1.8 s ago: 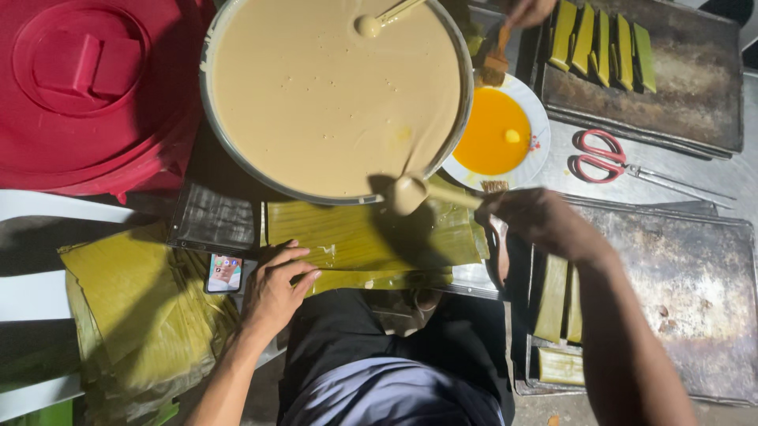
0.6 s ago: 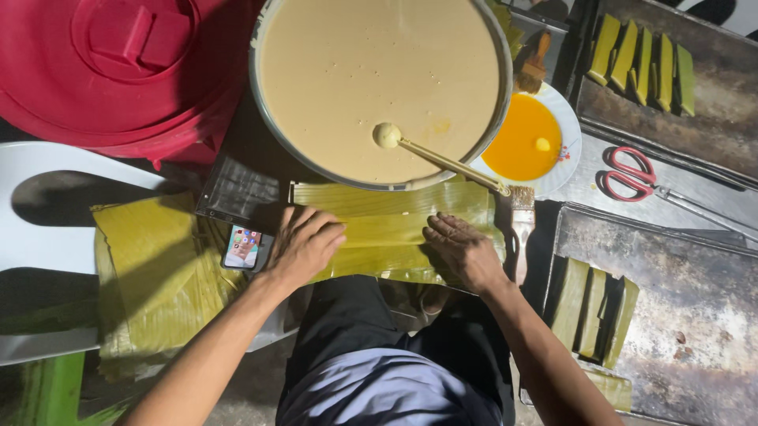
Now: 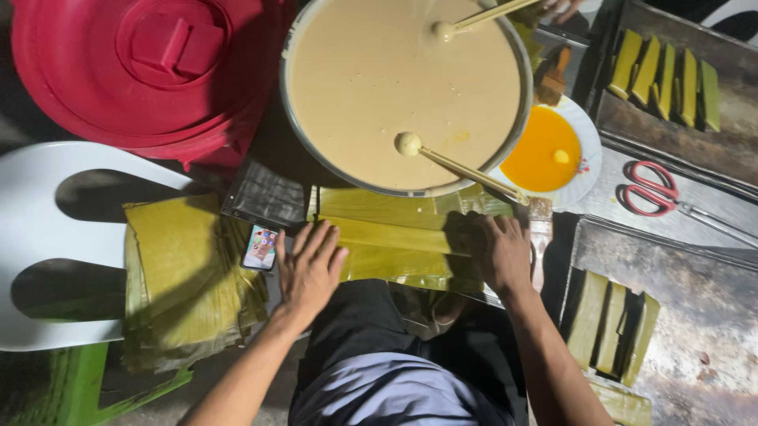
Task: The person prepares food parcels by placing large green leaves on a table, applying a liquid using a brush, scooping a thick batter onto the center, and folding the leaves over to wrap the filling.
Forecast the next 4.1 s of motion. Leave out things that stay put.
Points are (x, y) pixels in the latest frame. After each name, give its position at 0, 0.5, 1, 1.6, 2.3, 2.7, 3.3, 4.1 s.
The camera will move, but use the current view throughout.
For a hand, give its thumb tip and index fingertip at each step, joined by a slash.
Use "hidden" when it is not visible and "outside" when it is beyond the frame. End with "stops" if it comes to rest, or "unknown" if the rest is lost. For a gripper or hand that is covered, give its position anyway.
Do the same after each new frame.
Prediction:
olive-green banana leaf wrapper: (393, 237) (418, 235) (404, 237) (425, 243) (429, 242) (424, 243) (428, 238) (520, 281)
left hand: (345, 251)/(335, 232) (336, 261)/(327, 235) (343, 236)/(363, 220) (349, 222)/(339, 207) (381, 231)/(381, 201) (402, 259)/(403, 217) (384, 265)/(386, 256) (457, 245)/(472, 236)
right hand: (468, 242)/(479, 223) (340, 215)/(342, 199) (430, 249)/(436, 222) (442, 275)/(465, 241) (454, 260)/(463, 239) (450, 256)/(481, 234) (447, 229)/(457, 233) (527, 293)/(537, 280)

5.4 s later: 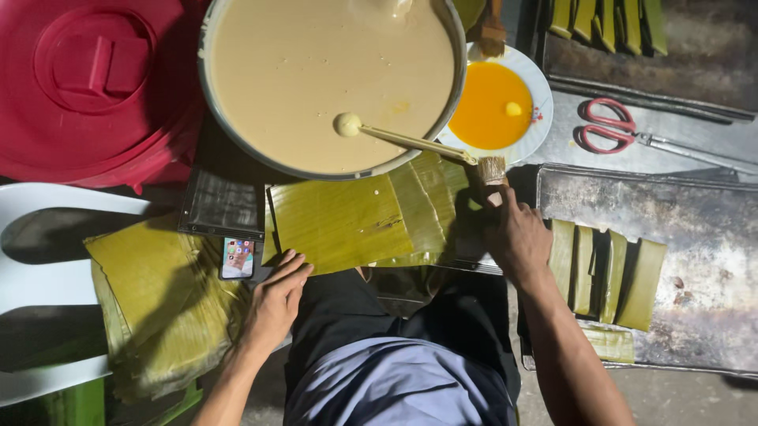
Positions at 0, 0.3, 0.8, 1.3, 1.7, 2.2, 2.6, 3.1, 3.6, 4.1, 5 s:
cream plastic scoop: (400, 140) (400, 140) (400, 140) (400, 140) (389, 154) (460, 75) (408, 197) (393, 216) (390, 146) stops
wooden-handled brush: (496, 189) (489, 175) (405, 235) (494, 186) (491, 199) stops
small yellow-green banana leaf piece: (341, 225) (335, 233) (395, 305) hidden hidden hidden hidden hidden hidden hidden hidden
olive-green banana leaf wrapper: hidden hidden (355, 222) (353, 227) (358, 232) (354, 230) (355, 230) (357, 227) (354, 218) (356, 233) (370, 230)
left hand: (299, 284)/(307, 269) (299, 276)/(298, 270) (372, 319)/(367, 312) (315, 271)/(320, 263) (318, 271)/(320, 264) (316, 269)/(314, 264) (316, 270)/(315, 262) (318, 272)/(319, 262) (324, 220)/(320, 196) (330, 251)/(324, 242) (355, 256)/(332, 208)
right hand: (497, 225)/(501, 193) (505, 197)/(499, 179) (415, 274)/(415, 242) (494, 222)/(501, 197) (430, 176)/(440, 165) (491, 104)/(491, 90) (458, 211)/(445, 199) (431, 242)/(419, 217) (394, 212)/(380, 187) (397, 249)/(397, 225) (411, 238)/(425, 207)

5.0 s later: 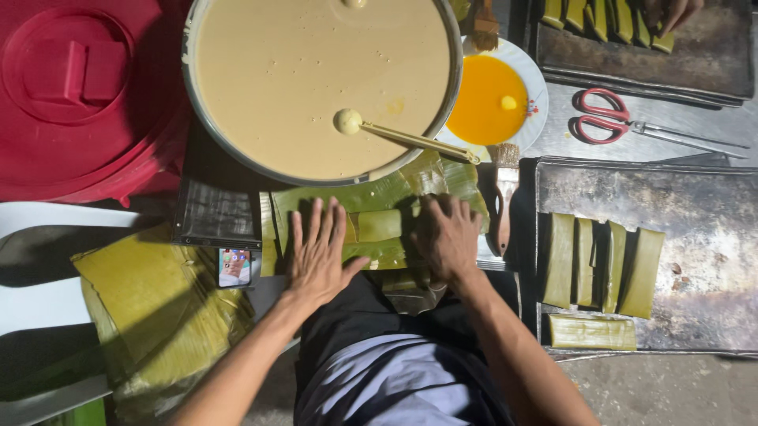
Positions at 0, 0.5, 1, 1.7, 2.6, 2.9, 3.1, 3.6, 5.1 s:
cream plastic scoop: (403, 136) (403, 136) (403, 136) (403, 136) (403, 136) (403, 136) (403, 136) (403, 136) (397, 241)
wooden-handled brush: (505, 192) (505, 192) (505, 192) (505, 192) (512, 182) (506, 171) (442, 224) (505, 182) (508, 186)
olive-green banana leaf wrapper: (379, 225) (374, 220) (392, 232) (595, 200) stops
darker green banana leaf wrapper: hidden hidden (355, 216) (355, 216) (355, 216) (354, 229) (366, 226) (366, 234) (365, 225)
left hand: (364, 253)/(339, 204) (338, 243)/(346, 222) (349, 221)/(350, 217) (555, 202)/(552, 172) (363, 306)/(358, 278) (359, 262)/(358, 232) (342, 261)/(341, 241) (328, 266)/(330, 258) (332, 267)/(330, 260)
right hand: (421, 232)/(435, 199) (382, 250)/(392, 211) (431, 243)/(437, 218) (632, 210)/(650, 187) (495, 226)/(507, 190) (512, 199)/(514, 181) (469, 273)/(459, 235) (502, 225)/(509, 189) (445, 266)/(424, 240)

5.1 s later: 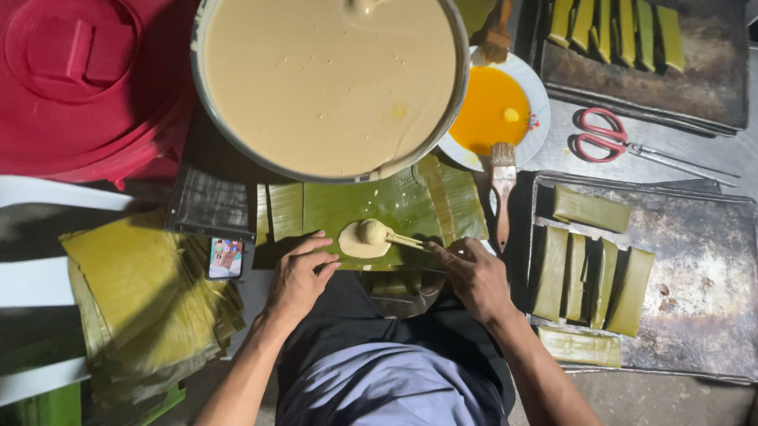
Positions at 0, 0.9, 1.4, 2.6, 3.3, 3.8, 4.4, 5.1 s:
cream plastic scoop: (403, 240) (428, 146) stops
wooden-handled brush: (502, 189) (502, 189) (502, 189) (502, 189) (502, 189) (502, 189) (506, 184) (502, 210)
darker green banana leaf wrapper: (373, 222) (372, 214) (380, 224) (391, 242) (656, 296) (661, 302) stops
olive-green banana leaf wrapper: hidden hidden hidden hidden (427, 213) (427, 213) (367, 226) (370, 236)
left hand: (335, 263)/(333, 256) (346, 213)/(340, 186) (347, 223)/(338, 209) (353, 216)/(356, 213) (658, 263)/(664, 260) (499, 264)/(507, 254) (327, 269)/(330, 262) (330, 273)/(330, 268)
right hand: (448, 268)/(430, 241) (410, 203)/(399, 181) (416, 254)/(429, 216) (436, 242)/(433, 226) (655, 336)/(669, 333) (655, 298)/(668, 296) (525, 220)/(523, 190) (508, 224)/(516, 200)

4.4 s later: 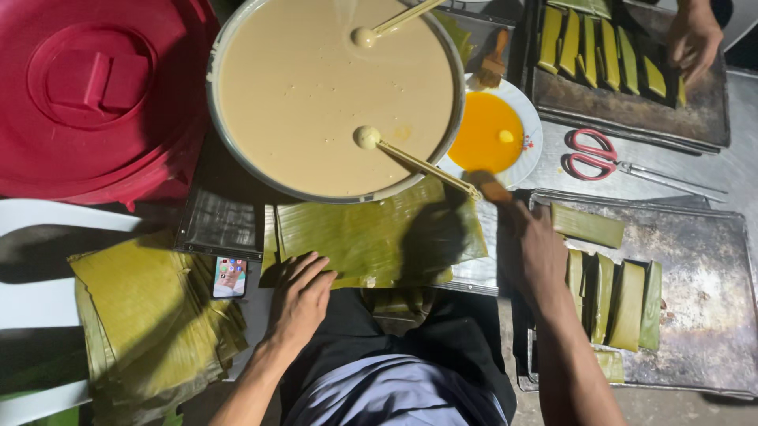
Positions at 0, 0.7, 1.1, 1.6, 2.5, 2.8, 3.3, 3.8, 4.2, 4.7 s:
cream plastic scoop: (415, 161) (415, 161) (422, 131) (449, 184) (423, 152) stops
wooden-handled brush: (497, 194) (495, 217) stops
olive-green banana leaf wrapper: (367, 237) (369, 245) (367, 235) (376, 236) (373, 230) (379, 232) (384, 234) (400, 239) (382, 243) (431, 271)
left hand: (329, 281)/(332, 274) (332, 284)/(332, 279) (330, 281)/(329, 276) (337, 283)/(339, 275) (332, 233)/(331, 224) (342, 232)/(345, 216) (339, 234)/(328, 215) (379, 250)/(336, 209) (340, 267)/(356, 249) (406, 238)/(414, 239)
right hand: (517, 227)/(514, 199) (502, 230)/(508, 208) (460, 161)/(460, 147) (496, 206)/(482, 194) (440, 206)/(442, 206) (419, 228)/(414, 208) (420, 265)/(430, 226) (428, 247)/(437, 224) (410, 232)/(417, 226) (432, 287)/(438, 265)

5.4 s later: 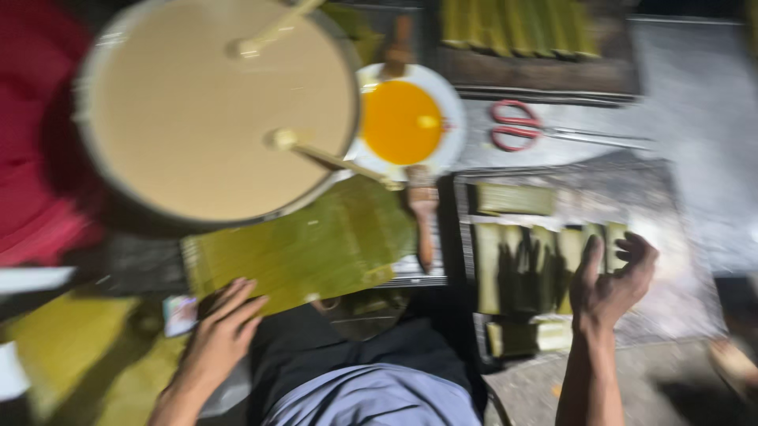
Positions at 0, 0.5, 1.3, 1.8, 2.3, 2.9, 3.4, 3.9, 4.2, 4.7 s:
cream plastic scoop: (332, 159) (332, 159) (332, 159) (342, 120) (358, 206) (341, 220) (337, 161) stops
wooden-handled brush: (423, 211) (426, 180) (429, 186) (443, 194) stops
olive-green banana leaf wrapper: (290, 254) (303, 250) (303, 255) (305, 255) (307, 257) (313, 259) (315, 245) (317, 238) (316, 241) (313, 259)
left hand: (254, 323)/(258, 301) (271, 304)/(275, 295) (278, 298)/(276, 292) (273, 295)/(270, 289) (276, 297)/(274, 292) (281, 301)/(279, 295) (289, 251)/(280, 224) (275, 245)/(266, 226) (286, 240)/(283, 229) (279, 270)/(281, 265)
right hand: (575, 234)/(609, 231) (440, 202)/(435, 189) (432, 227)/(433, 195) (385, 146)/(378, 129) (407, 214)/(397, 209) (382, 252)/(362, 229) (357, 237)/(340, 212) (359, 234)/(357, 216) (352, 237)/(346, 208) (362, 259)/(354, 249)

